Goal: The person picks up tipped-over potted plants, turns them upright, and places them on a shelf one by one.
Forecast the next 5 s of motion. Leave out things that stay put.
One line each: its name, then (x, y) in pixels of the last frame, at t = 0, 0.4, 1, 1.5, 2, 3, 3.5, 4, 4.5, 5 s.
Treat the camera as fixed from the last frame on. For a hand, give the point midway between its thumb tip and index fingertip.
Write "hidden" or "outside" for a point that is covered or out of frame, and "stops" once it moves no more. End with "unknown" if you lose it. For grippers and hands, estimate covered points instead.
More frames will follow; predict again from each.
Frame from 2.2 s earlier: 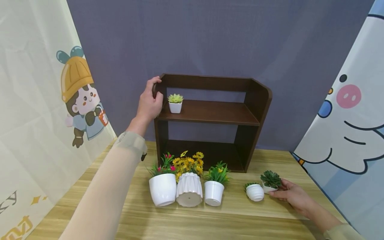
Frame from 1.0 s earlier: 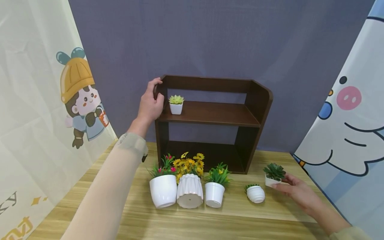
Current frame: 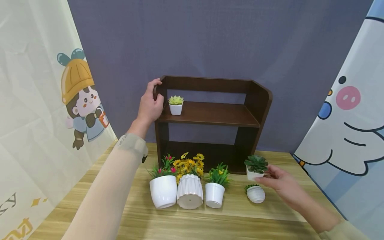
dark green succulent in square white pot: (256, 168) (245, 164) (236, 155) (231, 145) (227, 134) (217, 110) (210, 103) (204, 101) (204, 103) (205, 104)
right hand: (261, 173) (251, 170) (245, 160) (235, 151) (230, 142) (220, 116) (213, 106) stops

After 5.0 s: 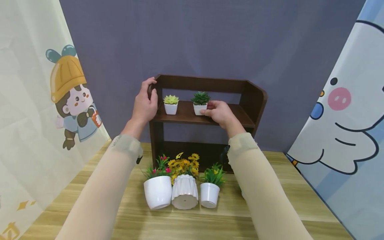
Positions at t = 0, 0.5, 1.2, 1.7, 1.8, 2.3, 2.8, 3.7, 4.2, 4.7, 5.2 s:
right hand: (206, 106) (206, 107) (206, 108) (207, 108) (206, 108) (209, 111) (222, 129) (249, 185) (258, 194) (255, 194) (254, 192)

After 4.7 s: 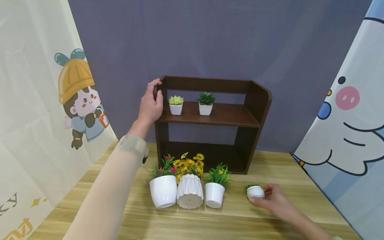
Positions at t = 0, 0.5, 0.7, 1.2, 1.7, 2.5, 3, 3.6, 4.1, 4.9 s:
green succulent in round ribbed white pot: (255, 192) (255, 192) (255, 192) (255, 192) (254, 192) (254, 191) (252, 190) (250, 187) stops
right hand: (261, 194) (259, 193) (260, 194) (259, 195) (259, 197) (259, 196) (258, 195) (254, 193) stops

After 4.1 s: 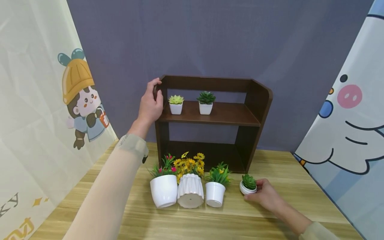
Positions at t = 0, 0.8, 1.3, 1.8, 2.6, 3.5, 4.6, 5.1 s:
green succulent in round ribbed white pot: (248, 185) (248, 186) (248, 186) (248, 185) (249, 162) (243, 134) (239, 114) (240, 112)
right hand: (252, 191) (253, 190) (252, 190) (252, 189) (252, 167) (246, 138) (242, 115) (243, 114)

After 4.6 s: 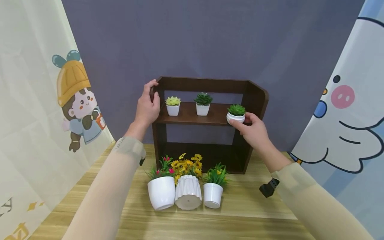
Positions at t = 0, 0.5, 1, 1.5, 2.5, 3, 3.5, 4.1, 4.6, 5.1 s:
right hand: (239, 116) (239, 114) (238, 112) (238, 112) (238, 111) (241, 111) (248, 119) (248, 159) (241, 187) (230, 195)

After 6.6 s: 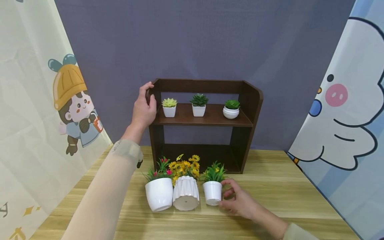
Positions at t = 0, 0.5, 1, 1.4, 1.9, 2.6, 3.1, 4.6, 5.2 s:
leafy plant with yellow buds in small white pot: (213, 185) (214, 184) (215, 186) (214, 185) (214, 185) (215, 185) (216, 184) (220, 188) (222, 187)

